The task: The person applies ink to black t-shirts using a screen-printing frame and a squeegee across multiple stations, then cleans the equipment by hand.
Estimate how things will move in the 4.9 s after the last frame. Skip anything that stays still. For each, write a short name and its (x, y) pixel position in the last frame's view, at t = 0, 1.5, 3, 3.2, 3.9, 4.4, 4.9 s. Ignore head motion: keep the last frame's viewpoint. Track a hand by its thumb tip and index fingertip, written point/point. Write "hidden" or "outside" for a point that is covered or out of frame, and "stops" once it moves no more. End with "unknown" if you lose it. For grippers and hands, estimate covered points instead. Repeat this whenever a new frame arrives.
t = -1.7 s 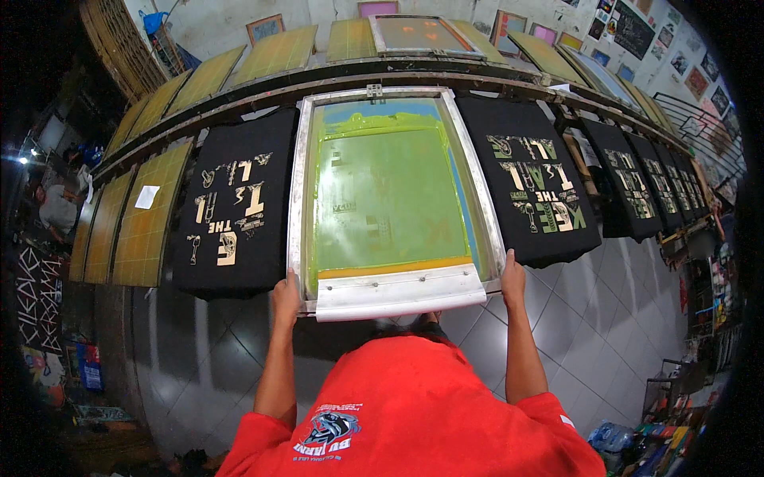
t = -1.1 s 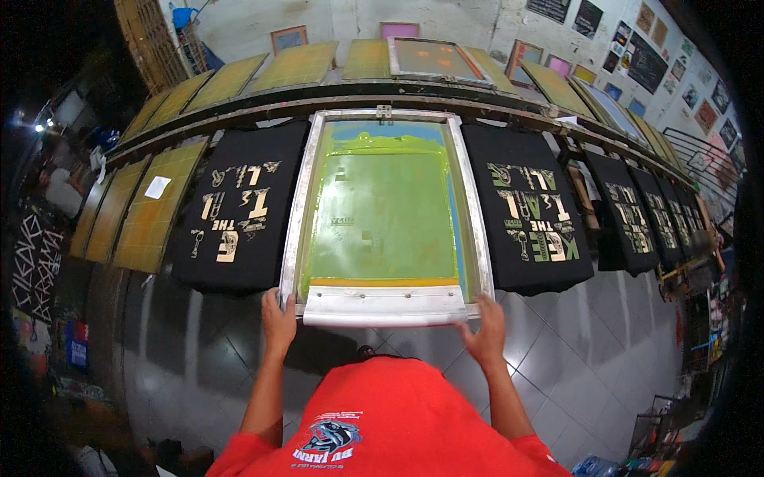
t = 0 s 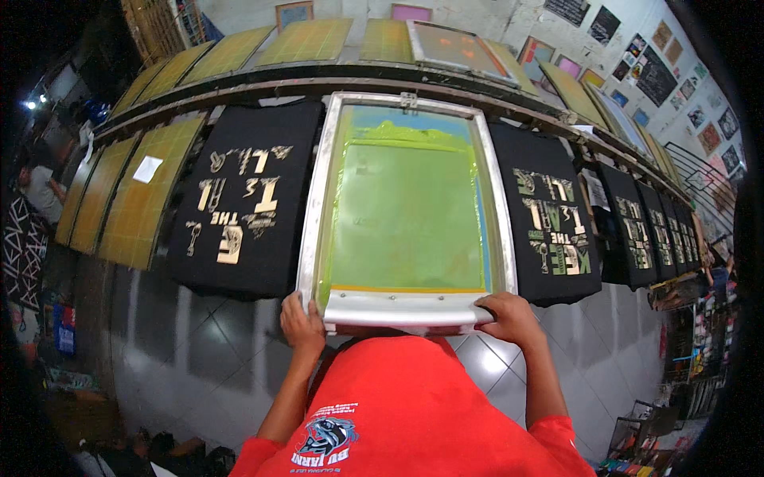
metal squeegee with yellow blade: (406, 310) (415, 167) (413, 265) (413, 220) (427, 170) (408, 323) (408, 316)
left hand: (311, 300)/(298, 293) (355, 166)/(357, 158) (346, 266)/(351, 260) (347, 221)/(355, 213) (356, 168)/(354, 159) (337, 334)/(343, 319) (339, 325)/(344, 313)
right hand: (482, 325)/(480, 305) (475, 180)/(474, 173) (479, 282)/(475, 263) (478, 238)/(470, 218) (483, 187)/(486, 178) (477, 334)/(475, 318) (477, 328)/(475, 310)

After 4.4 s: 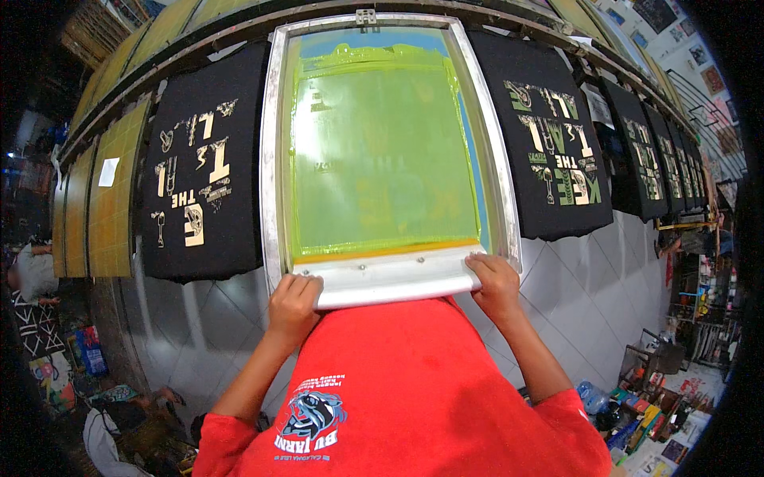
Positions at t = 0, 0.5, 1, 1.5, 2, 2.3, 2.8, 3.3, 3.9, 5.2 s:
aluminium screen-printing frame with green ink: (382, 153) (382, 153) (382, 153) (382, 153) (382, 153) (382, 153) (382, 153) (382, 153) (380, 140) (220, 181)
metal squeegee with yellow blade: (392, 275) (391, 267) (382, 173) (373, 66) (374, 33) (391, 142) (396, 274) (398, 272) (395, 258) (204, 287)
left hand: (317, 298)/(319, 283) (316, 288)/(319, 275) (306, 197)/(312, 184) (305, 84)/(306, 71) (305, 51)/(303, 41) (294, 169)/(298, 149) (324, 295)/(327, 280) (343, 304)/(323, 277) (261, 241)/(265, 250) (139, 265)/(152, 268)
right hand: (475, 278)/(470, 260) (475, 271)/(470, 251) (467, 191)/(458, 166) (441, 73)/(435, 60) (443, 43)/(444, 32) (486, 154)/(481, 132) (477, 274)/(475, 259) (461, 286)/(474, 256) (519, 215)/(511, 227) (301, 257)/(309, 266)

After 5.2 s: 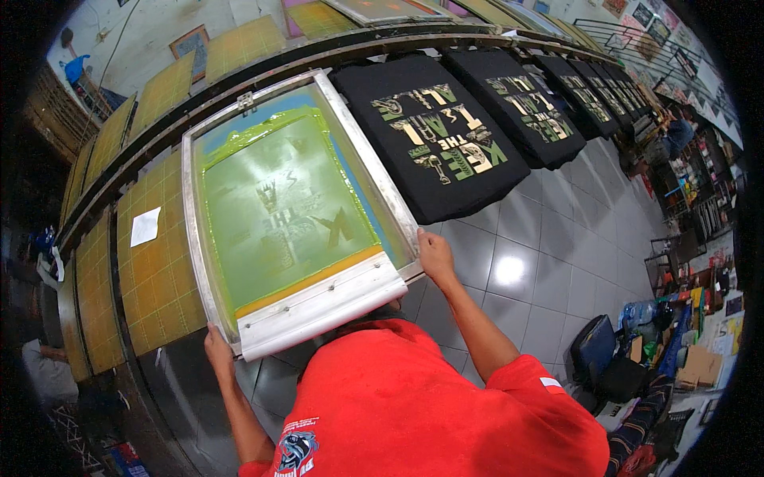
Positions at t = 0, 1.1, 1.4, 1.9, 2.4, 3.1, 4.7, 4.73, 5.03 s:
metal squeegee with yellow blade: (320, 305) (323, 299) (323, 299) (322, 298) (316, 298) (315, 298) (257, 137) (254, 132) (256, 130)
left hand: (210, 323)/(222, 328) (216, 317)/(227, 326) (218, 315)/(230, 325) (214, 326)/(226, 322) (217, 324)/(219, 326) (222, 321)/(220, 325) (203, 168)/(201, 157) (203, 161)/(202, 151) (209, 156)/(209, 146)
right hand: (420, 230)/(421, 243) (429, 221)/(430, 236) (430, 221)/(430, 236) (434, 225)/(434, 226) (420, 280)/(428, 255) (385, 298)/(372, 278) (312, 118)/(308, 110) (309, 112)/(305, 105) (306, 109)/(300, 103)

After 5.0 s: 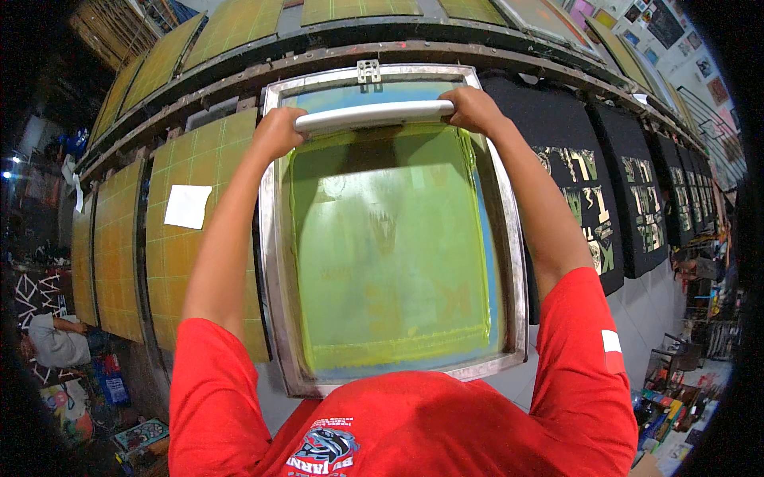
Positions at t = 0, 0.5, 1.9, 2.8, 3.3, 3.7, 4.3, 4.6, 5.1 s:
metal squeegee with yellow blade: (375, 117) (392, 232) (398, 329) (369, 107) (403, 356) (399, 379) (401, 377) (401, 359) (396, 352)
left hand: (304, 134)/(307, 120) (305, 257)/(312, 240) (315, 350)/(325, 333) (289, 130)/(292, 114) (312, 379)/(320, 363) (329, 398)/(331, 384) (328, 401)/(331, 387) (332, 380)/(330, 367) (320, 373)/(325, 358)
right hand: (450, 119)/(445, 108) (479, 234)/(472, 220) (479, 329)/(471, 309) (452, 113)/(451, 96) (494, 358)/(488, 341) (480, 375)/(475, 363) (482, 379)/(475, 365) (480, 356)/(475, 343) (476, 356)/(470, 336)

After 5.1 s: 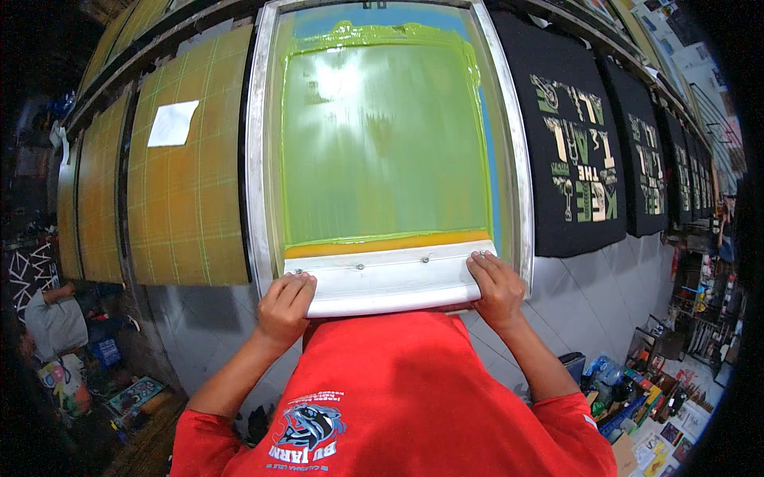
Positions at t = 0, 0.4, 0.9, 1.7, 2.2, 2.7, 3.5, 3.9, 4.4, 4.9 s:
aluminium screen-printing frame with green ink: (384, 143) (384, 143) (384, 143) (384, 143) (384, 143) (392, 135) (443, 153) (509, 293) (471, 426) (490, 439)
metal squeegee with yellow blade: (389, 275) (387, 159) (376, 24) (394, 297) (398, 293) (396, 260) (414, 319) (407, 376) (383, 423) (398, 456)
left hand: (304, 298)/(310, 279) (290, 187)/(305, 159) (297, 40)/(299, 29) (309, 315)/(316, 300) (343, 330)/(326, 297) (263, 249)/(273, 249) (259, 280)/(262, 274) (315, 303)/(307, 294) (382, 366)/(370, 351) (417, 394)/(405, 381)
right hand: (477, 286)/(472, 260) (480, 178)/(470, 145) (458, 39)/(459, 27) (488, 296)/(484, 282) (463, 311)/(479, 285) (527, 222)/(514, 227) (555, 305)/(544, 299) (503, 423)/(501, 411) outside/(418, 466) unknown

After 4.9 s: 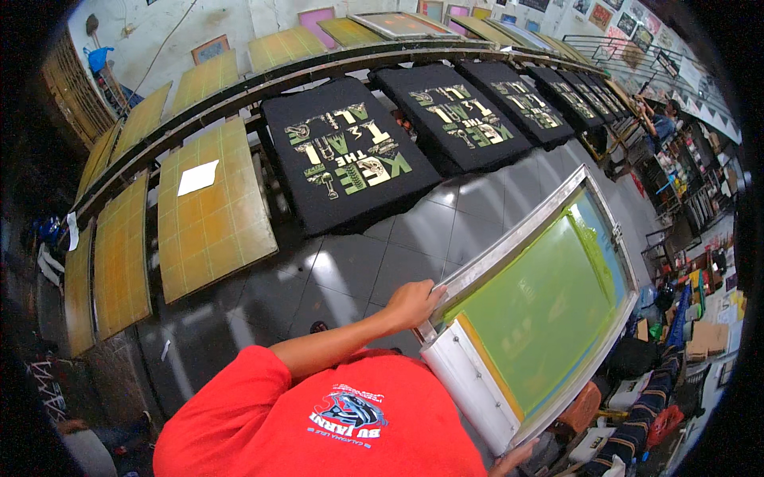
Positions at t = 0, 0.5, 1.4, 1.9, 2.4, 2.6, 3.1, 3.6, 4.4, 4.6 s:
aluminium screen-printing frame with green ink: (540, 310) (552, 287) (506, 241) (474, 243) (535, 251) (559, 242) (552, 166) (536, 140) (353, 159) (345, 163)
metal squeegee with yellow blade: (473, 384) (485, 373) (463, 354) (455, 362) (495, 363) (506, 349) (507, 247) (509, 207) (404, 235) (392, 234)
left hand: (442, 288)/(429, 296) (446, 288)/(434, 297) (347, 272)/(348, 287) (319, 308)/(326, 319) (420, 286)/(413, 297) (457, 260)/(448, 273) (501, 204)/(486, 208) (475, 173)/(465, 179) (289, 266)/(295, 277) (281, 266)/(288, 277)

